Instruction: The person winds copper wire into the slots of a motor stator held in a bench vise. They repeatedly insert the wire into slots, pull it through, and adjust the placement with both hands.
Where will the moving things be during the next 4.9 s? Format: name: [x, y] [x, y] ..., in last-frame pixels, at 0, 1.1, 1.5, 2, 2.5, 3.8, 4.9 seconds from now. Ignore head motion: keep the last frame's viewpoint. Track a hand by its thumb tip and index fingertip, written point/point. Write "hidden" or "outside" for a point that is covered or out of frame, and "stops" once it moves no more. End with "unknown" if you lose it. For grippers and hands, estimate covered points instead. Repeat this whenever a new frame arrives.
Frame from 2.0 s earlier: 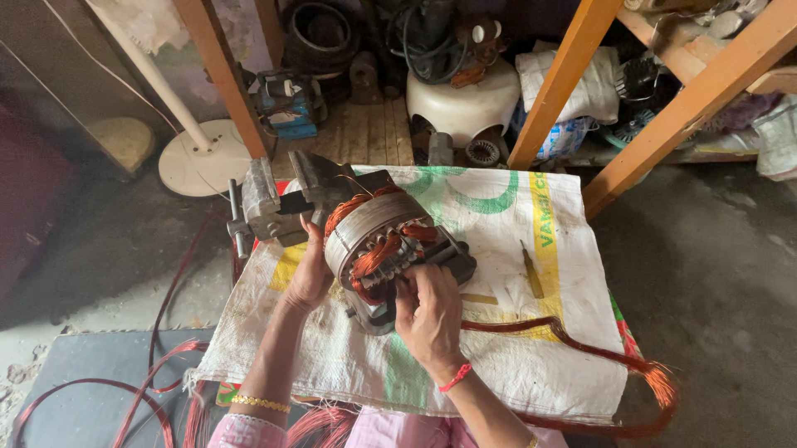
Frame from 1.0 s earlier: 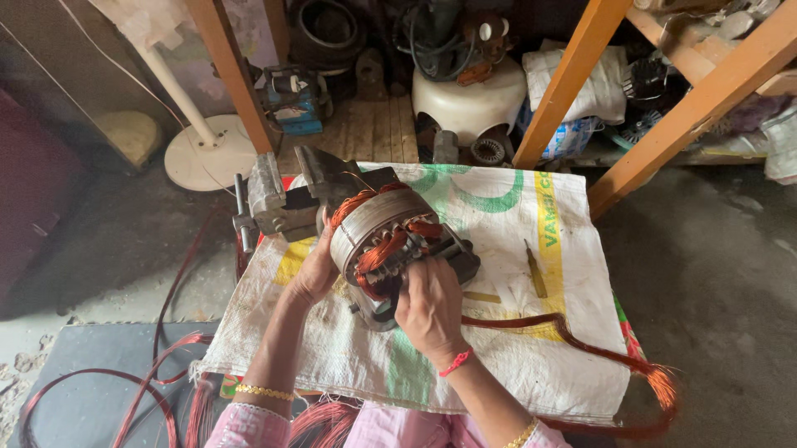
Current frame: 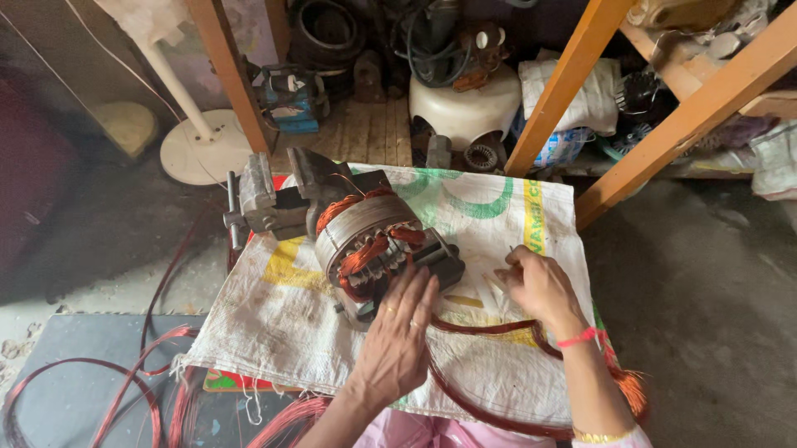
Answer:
large loop of copper wire: [536, 355] [533, 360] [514, 359] [501, 342] [493, 339] [478, 340] [485, 321]
left hand: [419, 335]/[430, 276] [404, 290]/[413, 289] [383, 276]/[406, 285] [385, 277]/[407, 294] [272, 254]/[270, 241] [366, 211]/[371, 199] [367, 232]/[375, 203]
right hand: [501, 274]/[514, 266] [478, 295]/[481, 303] [426, 264]/[427, 275] [396, 255]/[404, 273] [405, 256]/[411, 271] [404, 256]/[403, 281] [407, 268]/[399, 232]

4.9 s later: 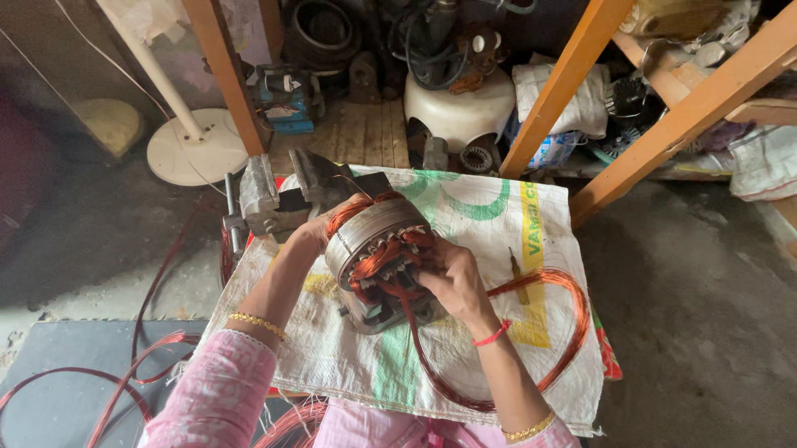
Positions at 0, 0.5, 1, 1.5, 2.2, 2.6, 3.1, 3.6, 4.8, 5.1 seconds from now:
large loop of copper wire: [498, 326] [486, 330] [501, 320] [503, 309] [509, 302] [511, 301] [514, 297] [511, 303] stops
left hand: [373, 238]/[379, 209] [368, 203]/[384, 204] [367, 219]/[378, 201] [363, 205]/[378, 199] [361, 241]/[373, 202] [362, 239]/[369, 199] [359, 238]/[363, 209] [365, 228]/[371, 211] [368, 240]/[368, 219] [364, 238]/[372, 218]
right hand: [417, 274]/[409, 239] [411, 274]/[412, 239] [421, 271]/[412, 252] [424, 275]/[411, 254] [427, 272]/[416, 253] [429, 270]/[418, 253] [436, 268]/[418, 250] [434, 270]/[417, 251] [431, 271]/[420, 258] [428, 270]/[418, 259]

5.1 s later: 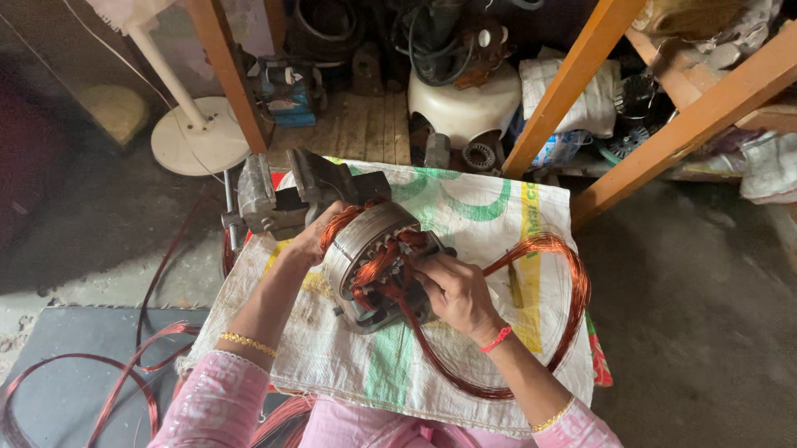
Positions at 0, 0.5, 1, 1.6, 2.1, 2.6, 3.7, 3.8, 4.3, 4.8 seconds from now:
large loop of copper wire: [501, 311] [498, 312] [501, 306] [505, 313] [495, 311] [499, 315] [493, 325] [493, 323] [494, 329] [477, 341]
left hand: [360, 237]/[369, 216] [359, 235]/[360, 212] [359, 230]/[362, 211] [367, 221]/[373, 221] [353, 232]/[360, 210] [353, 235]/[357, 214] [362, 231]/[371, 212] [357, 220]/[371, 211] [352, 208]/[371, 214] [356, 222]/[369, 205]
right hand: [423, 274]/[413, 263] [423, 271]/[414, 261] [425, 270]/[415, 260] [420, 268]/[416, 256] [421, 270]/[418, 262] [424, 266]/[418, 259] [418, 276]/[403, 253] [416, 274]/[402, 250] [416, 274]/[405, 255] [418, 271]/[419, 262]

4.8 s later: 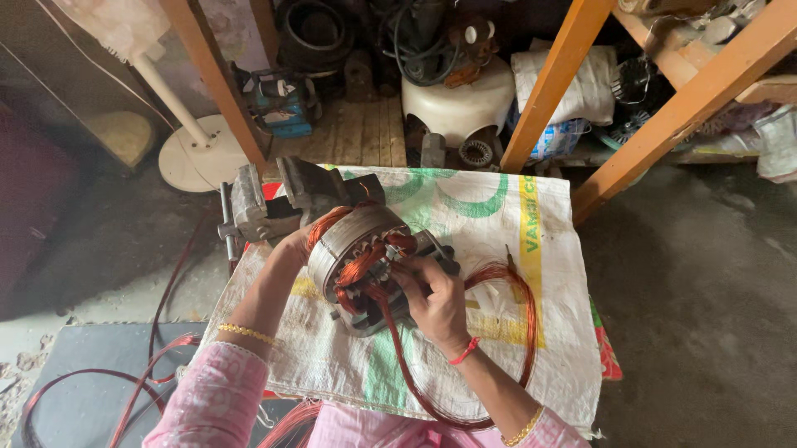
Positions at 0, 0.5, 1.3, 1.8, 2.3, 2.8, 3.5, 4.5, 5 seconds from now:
large loop of copper wire: [462, 339] [468, 342] [466, 337] [469, 340] [458, 343] [457, 348] [450, 354] [458, 342] [445, 345]
left hand: [348, 228]/[361, 210] [361, 232]/[371, 219] [364, 222]/[374, 218] [358, 225]/[371, 208] [360, 231]/[372, 215] [358, 225]/[371, 214] [356, 214]/[367, 217] [359, 216]/[371, 219] [360, 222]/[372, 214]
right hand: [401, 272]/[401, 263] [383, 266]/[417, 254] [381, 255]/[398, 241] [402, 269]/[397, 238] [406, 268]/[398, 241] [404, 271]/[396, 261] [405, 270]/[398, 241] [399, 293]/[390, 280] [394, 289]/[395, 280]

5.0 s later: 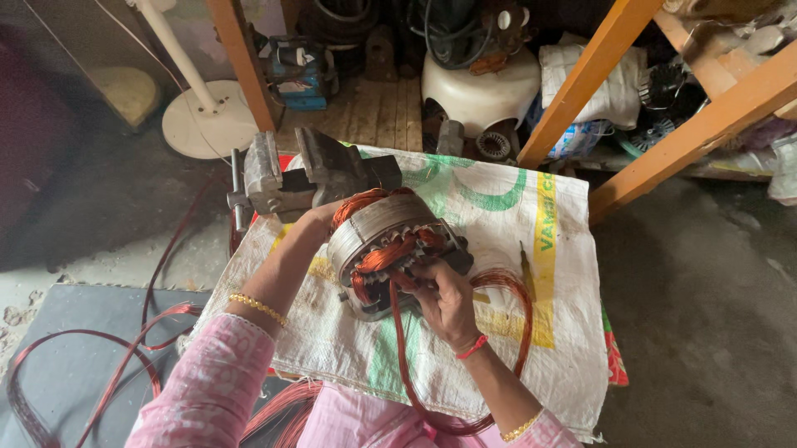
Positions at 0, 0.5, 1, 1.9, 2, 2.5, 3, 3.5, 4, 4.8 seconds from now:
motor stator with copper windings: [384, 239] [383, 237] [383, 236] [380, 237] [381, 236] [379, 240] [381, 238] [378, 238] [378, 240] [367, 239]
large loop of copper wire: [463, 342] [465, 348] [477, 345] [467, 357] [476, 354] [472, 333] [474, 357] [483, 355] [485, 364] [493, 343]
right hand: [414, 281]/[416, 271] [418, 280]/[416, 271] [418, 260]/[432, 255] [423, 266]/[420, 261] [418, 266]/[421, 258] [419, 269]/[419, 258] [436, 279]/[429, 279] [440, 274]/[431, 278] [436, 280]/[433, 283] [501, 280]/[489, 265]

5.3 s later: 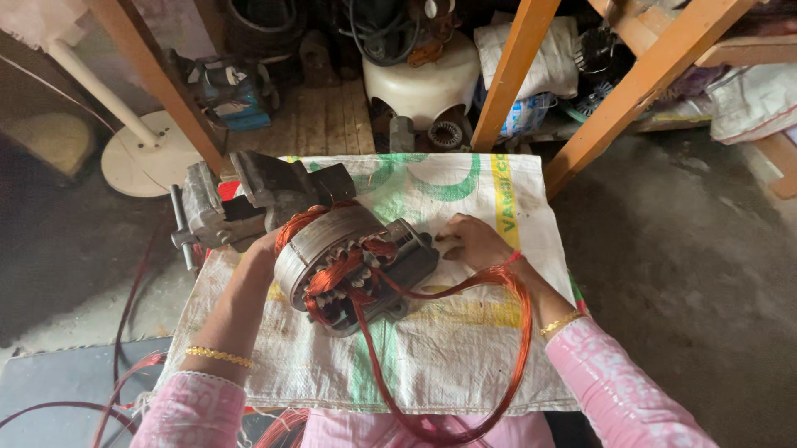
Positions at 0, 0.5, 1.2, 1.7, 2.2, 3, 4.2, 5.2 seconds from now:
white insulation paper strip: [442, 243] [475, 219] [448, 278] [409, 304] [404, 301] [394, 314] hidden [412, 357]
left hand: [319, 225]/[335, 212] [325, 221]/[340, 212] [309, 230]/[321, 209] [390, 320]/[395, 310] [383, 306]/[383, 306] [389, 324]/[387, 317] [414, 394]/[412, 387] [433, 366]/[417, 376]
right hand: [449, 256]/[443, 238] [477, 218]/[477, 224] [456, 280]/[452, 265] [428, 304]/[423, 296] [415, 321]/[404, 283] [405, 319]/[403, 319] [417, 380]/[416, 374] [416, 357]/[422, 355]

